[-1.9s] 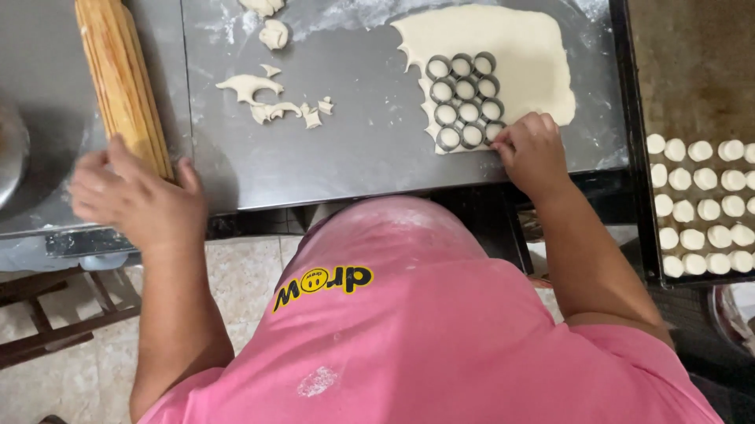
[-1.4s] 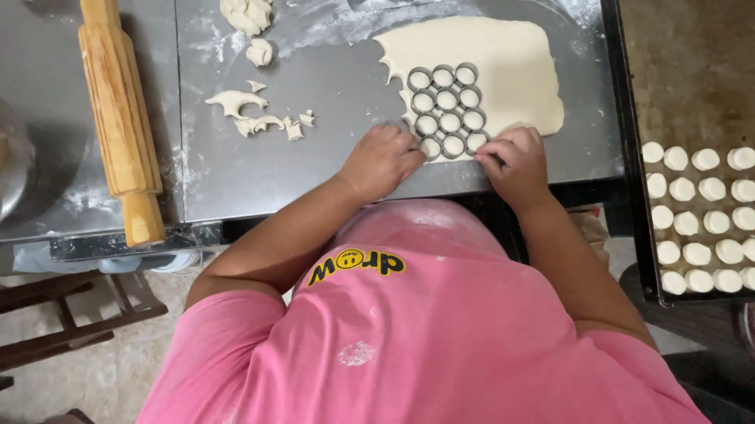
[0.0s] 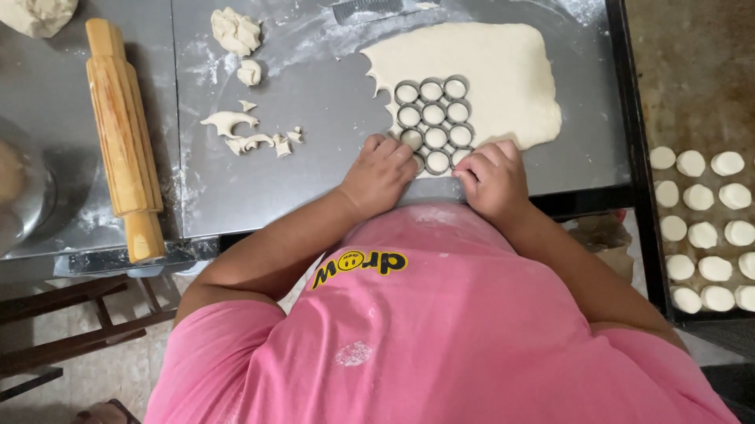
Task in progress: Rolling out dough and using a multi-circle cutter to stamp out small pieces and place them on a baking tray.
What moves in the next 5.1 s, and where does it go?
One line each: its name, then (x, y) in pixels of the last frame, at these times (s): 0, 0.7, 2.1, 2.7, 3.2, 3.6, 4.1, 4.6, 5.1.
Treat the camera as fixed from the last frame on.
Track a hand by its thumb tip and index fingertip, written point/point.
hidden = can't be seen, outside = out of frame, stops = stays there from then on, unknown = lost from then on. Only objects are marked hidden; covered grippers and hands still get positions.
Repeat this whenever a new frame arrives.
scalloped dough scrap strip: (392, 112) (392, 112) (392, 112) (392, 112) (392, 112) (392, 112) (392, 112) (382, 124) (365, 110)
small pointed dough scrap: hidden hidden hidden (425, 185) (430, 194) (434, 201) (402, 183) (372, 166) (345, 151)
left hand: (419, 168)/(409, 170) (410, 190)/(394, 178) (430, 170)/(416, 176) (374, 175)/(367, 168) (427, 181)/(417, 184) (431, 200)/(425, 192) (359, 155)/(368, 138) (370, 123)/(364, 119) (345, 111)/(354, 88)
right hand: (452, 170)/(461, 169) (454, 172)/(459, 179) (501, 174)/(503, 174) (488, 174)/(493, 168) (464, 166)/(469, 166) (460, 164)/(466, 164) (460, 170)/(470, 171) (461, 167)/(471, 168) (456, 178)/(466, 168)

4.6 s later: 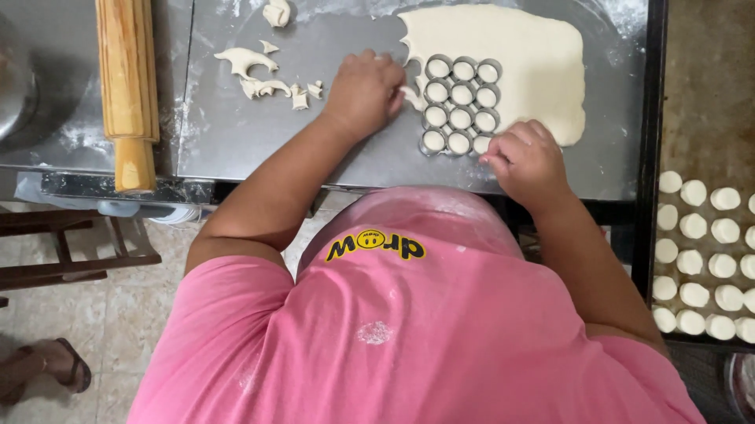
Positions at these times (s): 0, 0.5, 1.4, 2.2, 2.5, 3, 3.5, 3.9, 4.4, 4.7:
metal multi-circle cutter: (461, 106) (461, 106) (463, 107) (494, 67) (482, 54) (451, 129) (437, 129) (444, 95) (535, 152) (527, 127)
scalloped dough scrap strip: (414, 94) (401, 76) (386, 60) stops
small pointed dough scrap: (396, 140) (368, 118) stops
left hand: (400, 92)/(395, 86) (377, 74)/(391, 52) (433, 159)/(431, 147) (454, 71)/(466, 52) (471, 7)/(458, 5) (445, 59)/(444, 79) (403, 92)/(420, 88) (400, 76)/(409, 58) (505, 221)/(560, 202) (430, 118)/(493, 116)
right hand: (484, 155)/(495, 157) (477, 165)/(491, 156) (475, 156)/(485, 155) (519, 92)/(525, 65) (537, 41)/(539, 20) (498, 88)/(485, 87) (513, 89)/(493, 84) (536, 136)/(498, 135) (623, 103)/(521, 85) (648, 100)/(581, 96)

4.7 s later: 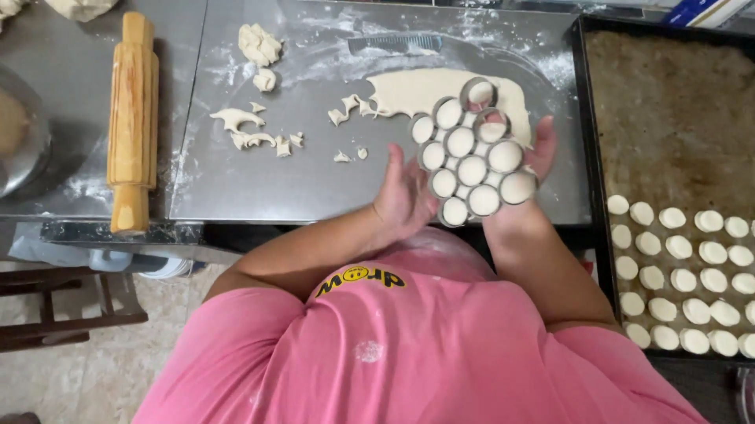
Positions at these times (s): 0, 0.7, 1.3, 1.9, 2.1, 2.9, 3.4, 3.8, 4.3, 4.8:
metal multi-circle cutter: (474, 153) (431, 151) (430, 127) (443, 126) (431, 134) (401, 120) (407, 119) (409, 118) (396, 116) (397, 121)
small dough round: hidden (484, 144) (668, 178) outside outside hidden hidden outside stops
small dough round: hidden hidden (467, 137) (467, 137) (467, 137) (467, 137) (466, 137) (490, 145) outside outside
left hand: (391, 149)/(448, 148) (406, 148)/(433, 143) (409, 124)/(435, 111) (431, 104)/(451, 97) (424, 110)/(427, 111) (383, 122)/(406, 103) (388, 122)/(415, 102) (397, 113)/(419, 103) (380, 116)/(395, 98) (380, 123)/(394, 100)
right hand: (555, 119)/(500, 117) (486, 115)/(486, 107) (671, 172)/(677, 146) outside outside (716, 210)/(715, 198) (469, 143)/(466, 125) (483, 155)/(491, 135) outside outside

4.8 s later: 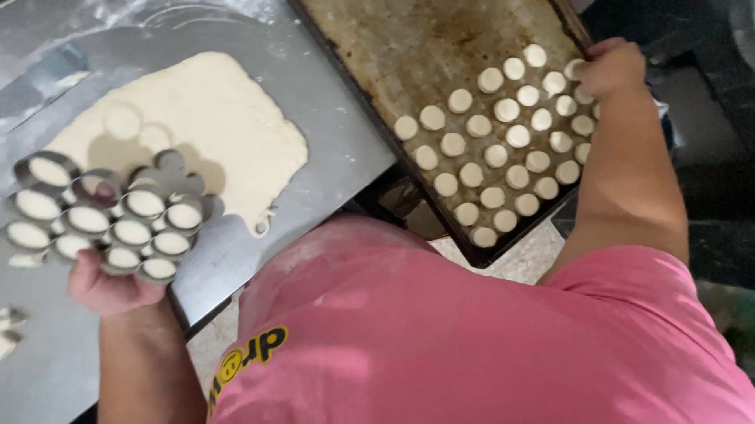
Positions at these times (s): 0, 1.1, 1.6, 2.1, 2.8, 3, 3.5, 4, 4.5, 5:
metal multi-circle cutter: (106, 219) (177, 228) (167, 231) (121, 230) (106, 212) (112, 218) (127, 233) (144, 225) (119, 239) (109, 241)
small dough round: hidden hidden (201, 208) (444, 37) (558, 41) (556, 52) stops
small dough round: hidden hidden (225, 254) (204, 236) (191, 211) (198, 218) (201, 235) (199, 235) (197, 236) (252, 216)
left hand: (79, 251)/(81, 194) (160, 270)/(129, 240) (143, 261)/(147, 217) (95, 267)/(106, 206) (84, 242)/(92, 186) (91, 253)/(100, 193) (104, 264)/(100, 226) (135, 267)/(110, 241) (99, 261)/(116, 221) (69, 264)/(101, 206)
right hand: (577, 69)/(590, 55) (226, 207)/(208, 176) (207, 184)/(193, 179) (440, 42)/(449, 9) (556, 40)/(560, 29) outside (216, 228)/(197, 189) (224, 219)/(204, 191) (220, 238)/(185, 219) (260, 209)/(240, 210)

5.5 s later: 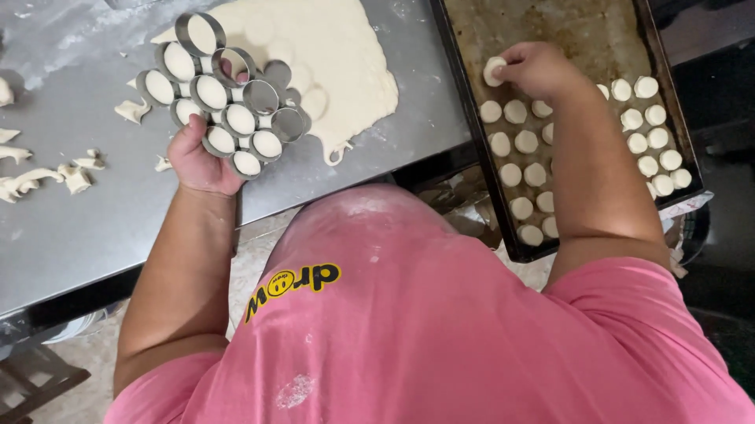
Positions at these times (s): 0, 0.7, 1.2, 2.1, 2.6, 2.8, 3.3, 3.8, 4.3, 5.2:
metal multi-circle cutter: (224, 99) (262, 123) (276, 163) (307, 178) (324, 168) (332, 166) (328, 175) (311, 185) (322, 185) (355, 170)
small dough round: (495, 72) (484, 78) (475, 83) stops
small dough round: hidden hidden hidden hidden (485, 31) (470, 51) stops
small dough round: hidden hidden hidden hidden (331, 115) (339, 113) (342, 124) (335, 126) (328, 129) (457, 17)
left hand: (191, 114)/(220, 71) (243, 137)/(261, 98) (263, 168)/(286, 153) (309, 179)/(307, 175) (316, 160)/(317, 155) (323, 158)/(329, 155) (324, 166)/(334, 163) (309, 180)/(313, 159) (320, 179)/(331, 171) (349, 161)/(353, 158)
right hand: (494, 72)/(496, 68) (380, 77)/(381, 47) (305, 139)/(287, 113) (341, 142)/(318, 120) (481, 33)/(479, 15) (470, 49)/(464, 43) (369, 103)/(346, 74) (332, 133)/(308, 121) (347, 134)/(318, 117) (456, 17)/outside

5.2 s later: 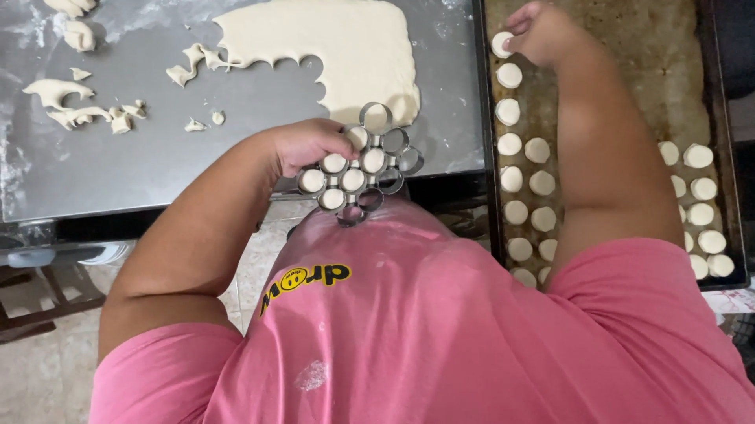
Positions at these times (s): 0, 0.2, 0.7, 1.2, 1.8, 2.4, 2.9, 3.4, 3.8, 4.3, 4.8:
metal multi-circle cutter: (361, 167) (356, 167) (353, 168) (355, 167) (347, 158) (340, 94) (335, 95) (336, 95) (322, 75) (333, 70) (328, 70)
small dough round: (508, 75) (508, 75) (501, 80) (490, 72) stops
small dough round: hidden hidden hidden hidden hidden (333, 146) (350, 142) (428, 133) (481, 126) (540, 119) hidden
left hand: (355, 157)/(363, 156) (352, 156)/(362, 156) (347, 156)/(354, 158) (349, 155)/(355, 155) (342, 148)/(354, 150) (317, 91)/(319, 90) (308, 105)/(303, 95) (312, 118)/(308, 105) (290, 87)/(290, 83) (302, 90)/(308, 72) (299, 86)/(305, 65)
right hand: (502, 46)/(506, 29) (508, 61)/(520, 69) (504, 79)/(503, 71) (498, 43)/(507, 40) (391, 92)/(387, 66) (376, 135)/(379, 116) (354, 140)/(373, 134) (345, 125)/(355, 110) (367, 131)/(362, 115) (541, 120)/(544, 104) (502, 84)/(518, 71)

